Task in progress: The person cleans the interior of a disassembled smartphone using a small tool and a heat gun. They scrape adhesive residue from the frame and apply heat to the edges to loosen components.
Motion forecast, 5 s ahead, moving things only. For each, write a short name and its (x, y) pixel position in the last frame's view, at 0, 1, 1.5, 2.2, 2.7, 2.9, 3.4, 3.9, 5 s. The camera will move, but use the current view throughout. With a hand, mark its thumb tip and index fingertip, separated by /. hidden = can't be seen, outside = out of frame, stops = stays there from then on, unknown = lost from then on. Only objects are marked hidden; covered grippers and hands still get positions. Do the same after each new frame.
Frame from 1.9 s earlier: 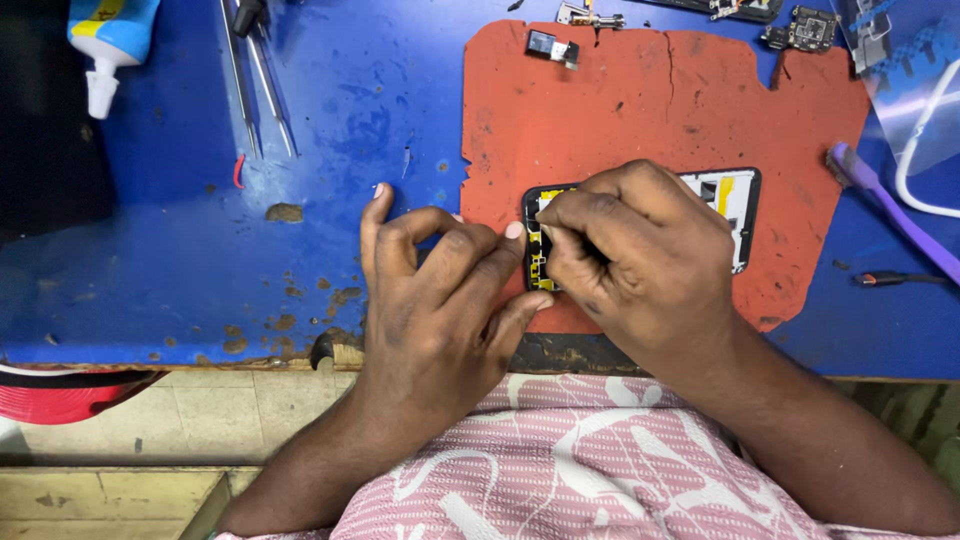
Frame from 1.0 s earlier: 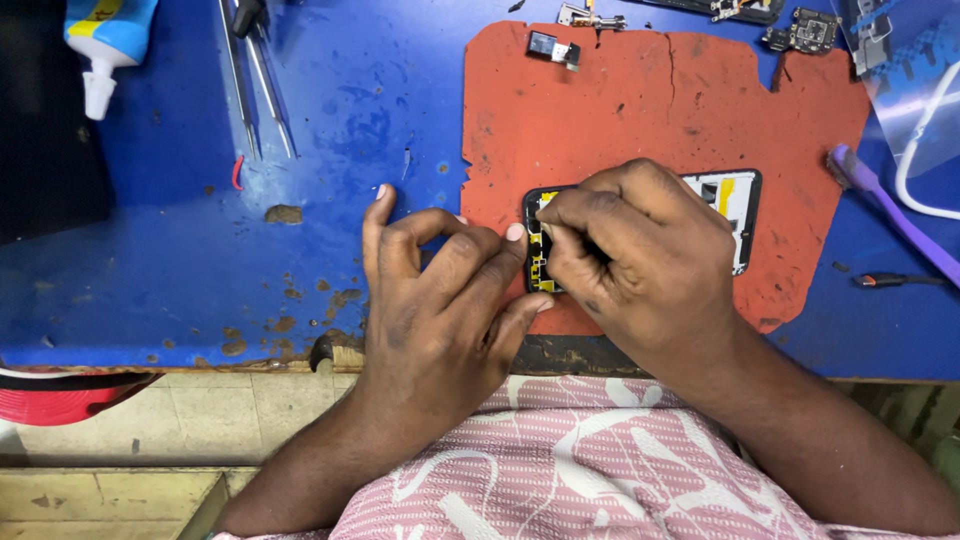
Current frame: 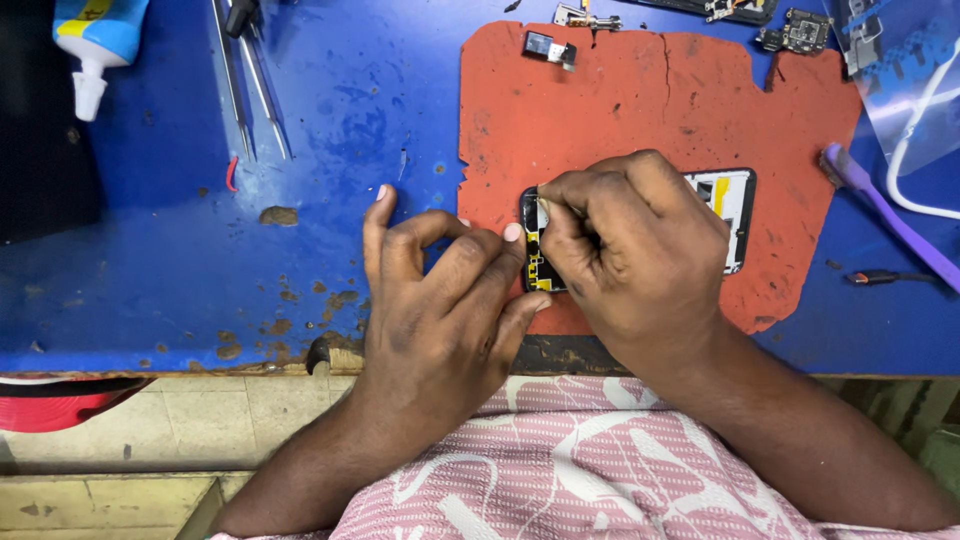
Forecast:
smartphone frame: (636, 229) (641, 231) (653, 242) (668, 271) (668, 271) (665, 270) (664, 266) (664, 253) (637, 223)
small metal scalpel blade: (537, 199) (572, 185) (757, 191) (831, 269) (827, 268) (809, 279) (817, 281) (849, 260) (676, 180)
left hand: (541, 301)/(519, 238) (545, 302)/(523, 240) (549, 312)/(518, 237) (460, 275)/(485, 275) (572, 335)/(566, 214) (574, 329)/(575, 193) (576, 329)/(580, 193) (572, 324)/(584, 195) (559, 314)/(553, 176)
right hand: (548, 198)/(562, 192) (573, 187)/(595, 198) (763, 210)/(787, 202) (854, 288)/(860, 283) (867, 302)/(865, 275) (851, 313)/(838, 284) (841, 304)/(841, 285) (864, 266)/(885, 258) (686, 186)/(701, 178)

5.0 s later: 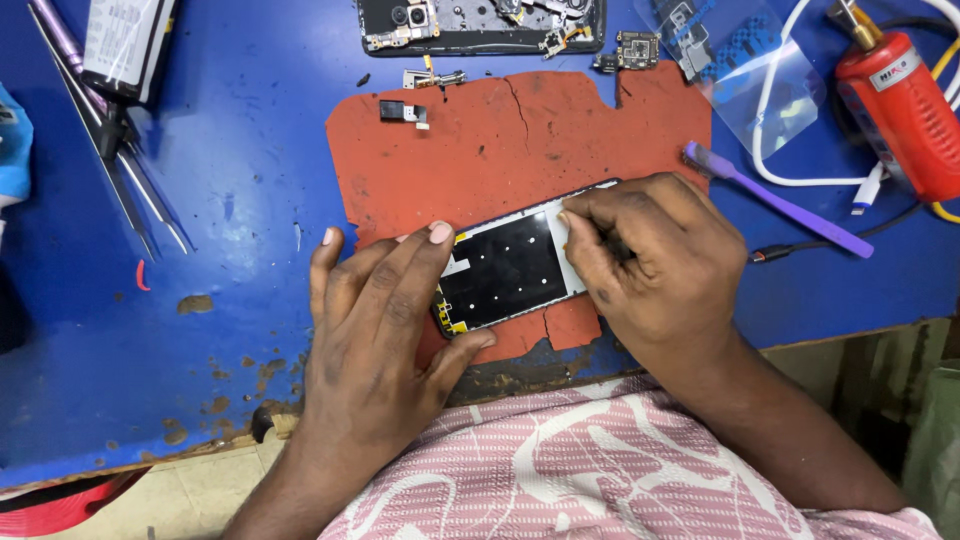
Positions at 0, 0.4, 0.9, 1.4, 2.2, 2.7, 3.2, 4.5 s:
small metal scalpel blade: (558, 212) (575, 205) (610, 203) (556, 220) (542, 216) (535, 218) (536, 219) (570, 203)
right hand: (569, 215)/(577, 207) (589, 209)/(603, 204) (626, 206)/(645, 195) (575, 232)/(581, 217) (554, 225)/(567, 215) (546, 226)/(559, 216) (548, 229)/(560, 219) (579, 210)/(592, 206)

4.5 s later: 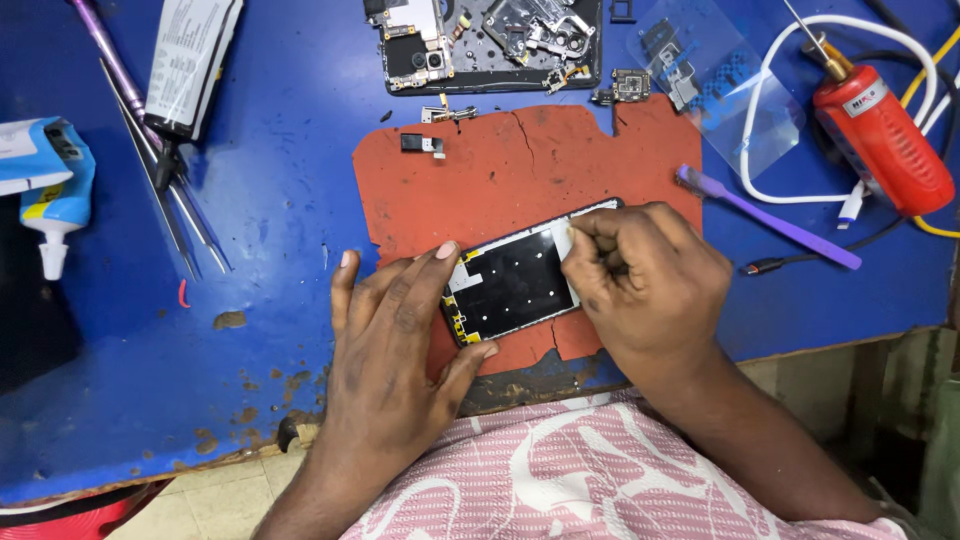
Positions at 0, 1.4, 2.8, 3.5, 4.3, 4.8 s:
small metal scalpel blade: (569, 224) (571, 218) (568, 219) (574, 219) (552, 228) (599, 205)
right hand: (577, 230)/(589, 227) (581, 228)/(595, 225) (577, 228)/(590, 224) (584, 227)/(596, 220) (562, 235)/(571, 229) (611, 215)/(623, 193)

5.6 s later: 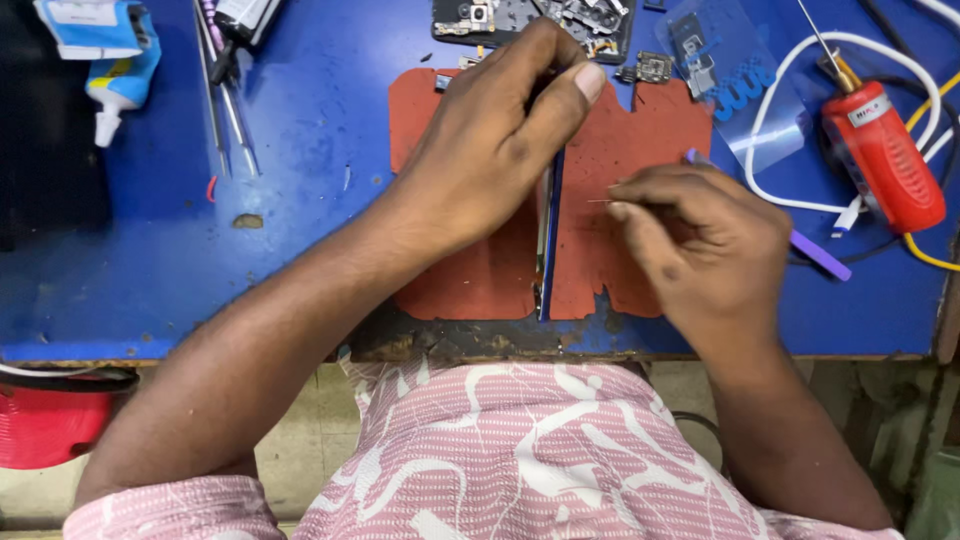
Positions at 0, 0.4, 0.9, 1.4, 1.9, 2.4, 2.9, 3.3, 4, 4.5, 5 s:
smartphone frame: (550, 202) (562, 176) stops
small metal scalpel blade: (600, 201) (578, 208) stops
left hand: (594, 80)/(577, 73) (599, 108)/(585, 37) (593, 104)/(584, 38) (591, 103)/(582, 38) (592, 104)/(583, 39) (590, 105)/(583, 41) (588, 99)/(581, 34) (587, 99)/(580, 35) (588, 99)/(583, 35) (592, 92)/(584, 31) (590, 97)/(592, 25)
right hand: (629, 205)/(623, 197) (593, 216)/(595, 199) (586, 213)/(590, 197) (583, 221)/(590, 206) (585, 213)/(593, 200) (586, 218)/(590, 201) (580, 221)/(584, 207) (584, 212)/(588, 198) (583, 218)/(587, 205) (578, 229)/(582, 213) (582, 221)/(586, 205)

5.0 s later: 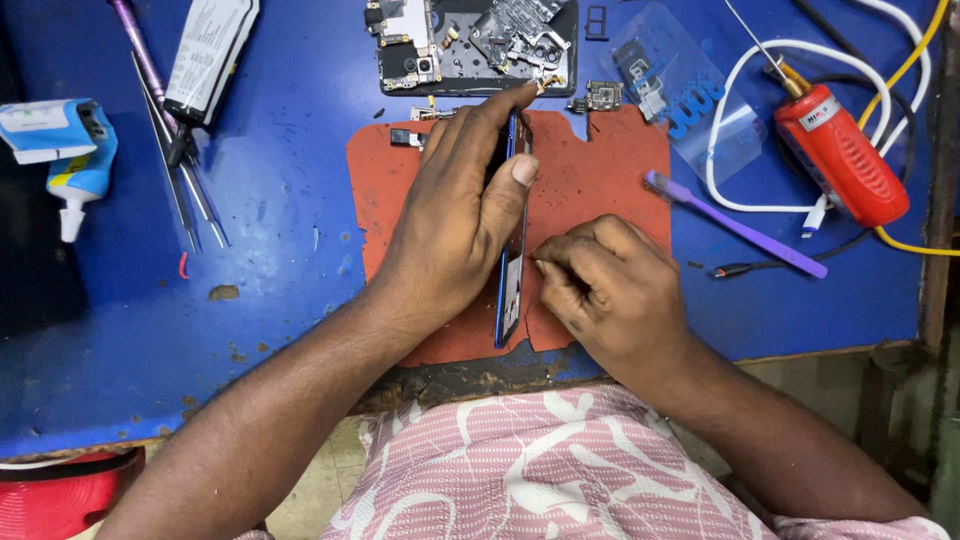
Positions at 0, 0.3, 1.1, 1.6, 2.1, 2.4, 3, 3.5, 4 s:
small metal scalpel blade: (533, 260) (532, 257) (529, 266) (530, 271) (532, 267) (531, 277) (527, 295) stops
left hand: (529, 165)/(526, 90) (528, 163)/(517, 100) (529, 162)/(518, 100) (528, 165)/(519, 100) (530, 165)/(520, 101) (532, 165)/(520, 99) (522, 165)/(518, 103) stops
right hand: (546, 270)/(547, 254) (547, 269)/(549, 254) (544, 278)/(546, 264) (545, 277)/(547, 266) (548, 275)/(547, 261) (547, 282)/(547, 268) (541, 302)/(543, 287) (541, 304)/(543, 289) (540, 292)/(542, 280)

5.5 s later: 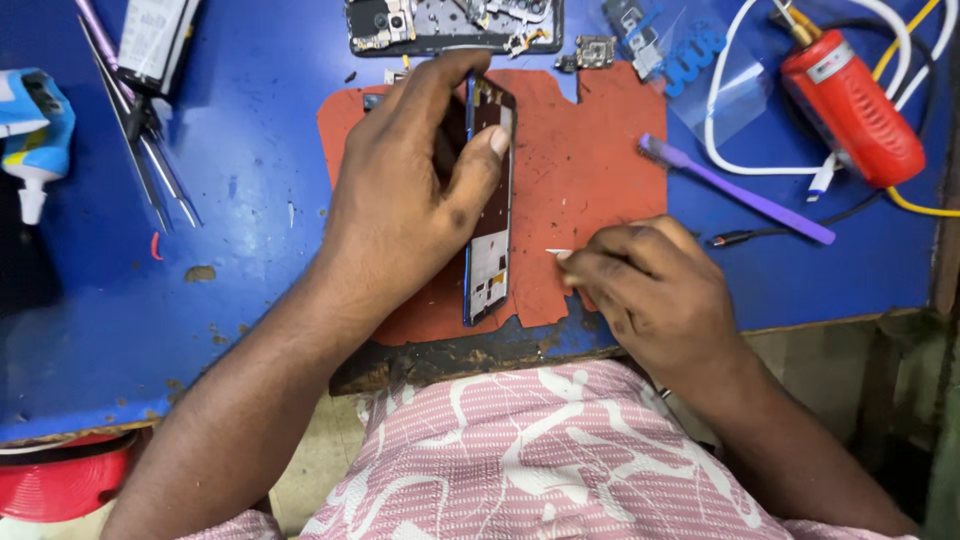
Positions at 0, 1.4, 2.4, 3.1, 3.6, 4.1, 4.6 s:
smartphone frame: (489, 201) (374, 211) (402, 219) (390, 233) (394, 235) (373, 228) (368, 217)
small metal scalpel blade: (559, 252) (564, 254) (564, 254) (560, 242) (556, 233) (500, 232) (497, 229)
purple toothbrush: (737, 189) (650, 195) (635, 193) (683, 194) stops
left hand: (495, 133)/(481, 48) (363, 243)/(313, 133) (387, 246)/(348, 139) (417, 321)/(313, 122) (431, 341)/(320, 111) (385, 318)/(289, 95) (378, 284)/(280, 96)
right hand: (580, 277)/(569, 262) (656, 204)/(674, 205) (657, 197)/(677, 199) (571, 259)/(579, 246) (569, 248)/(583, 242) (516, 249)/(510, 230) (509, 241)/(506, 223)

